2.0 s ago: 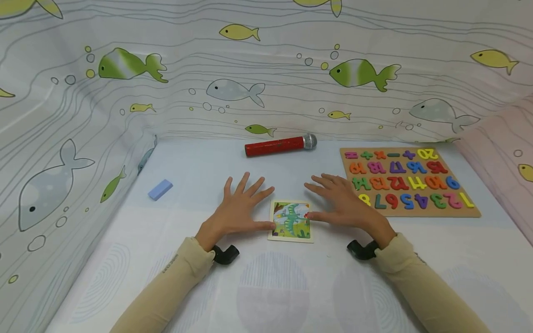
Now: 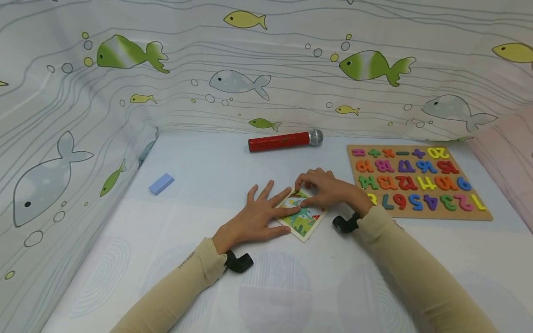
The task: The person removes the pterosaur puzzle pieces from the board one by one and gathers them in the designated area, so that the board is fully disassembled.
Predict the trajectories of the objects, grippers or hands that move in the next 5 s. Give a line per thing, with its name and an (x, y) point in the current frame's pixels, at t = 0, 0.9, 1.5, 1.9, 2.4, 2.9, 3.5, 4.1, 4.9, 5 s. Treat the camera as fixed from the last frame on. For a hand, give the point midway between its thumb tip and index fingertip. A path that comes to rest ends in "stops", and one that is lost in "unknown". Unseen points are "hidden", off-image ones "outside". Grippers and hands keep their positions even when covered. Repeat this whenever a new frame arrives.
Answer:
green and brown corner puzzle piece: (297, 196) (297, 196) (298, 195) (298, 196) (298, 195) (297, 194) (302, 173) (300, 171) stops
right hand: (295, 200) (296, 200) (295, 199) (295, 198) (295, 197) (292, 193) (298, 170) stops

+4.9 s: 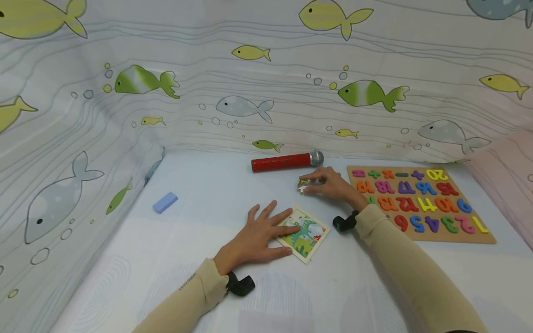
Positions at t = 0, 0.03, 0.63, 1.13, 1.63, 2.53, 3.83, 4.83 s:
right hand: (298, 186) (297, 185) (292, 183) (293, 183) (292, 182) (303, 212) (295, 220) (294, 222)

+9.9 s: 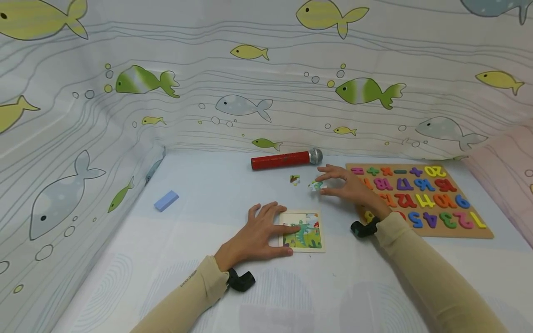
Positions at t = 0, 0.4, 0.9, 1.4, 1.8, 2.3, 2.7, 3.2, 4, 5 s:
right hand: (314, 188) (313, 186) (311, 184) (310, 183) (309, 183) (309, 182) (309, 181) (309, 179) (320, 184) (309, 216)

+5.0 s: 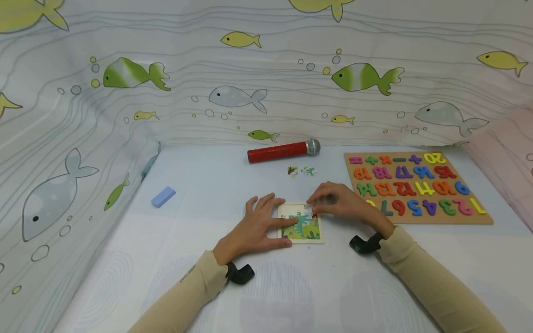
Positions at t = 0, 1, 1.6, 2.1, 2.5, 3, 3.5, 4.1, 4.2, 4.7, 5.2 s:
pale blue corner puzzle piece: (311, 211) (311, 212) (310, 213) (310, 211) (310, 210) (310, 208) (311, 204) (323, 191) (325, 189) (332, 180) (330, 172)
right hand: (306, 208) (304, 217) (303, 217) (303, 212) (303, 212) (304, 210) (306, 205) (318, 191) (320, 189) (327, 180) (326, 171)

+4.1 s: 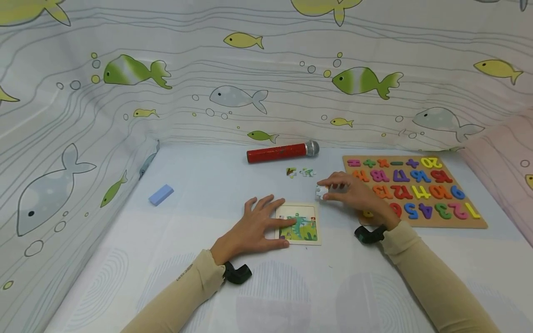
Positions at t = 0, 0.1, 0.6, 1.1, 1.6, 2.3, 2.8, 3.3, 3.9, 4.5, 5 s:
pale blue corner puzzle piece: (321, 192) (324, 190) (330, 181) (329, 174) (325, 175) stops
right hand: (316, 192) (318, 190) (326, 181) (325, 172) (321, 175) (322, 176) (321, 175) (321, 174) (322, 170) (321, 170) (296, 203)

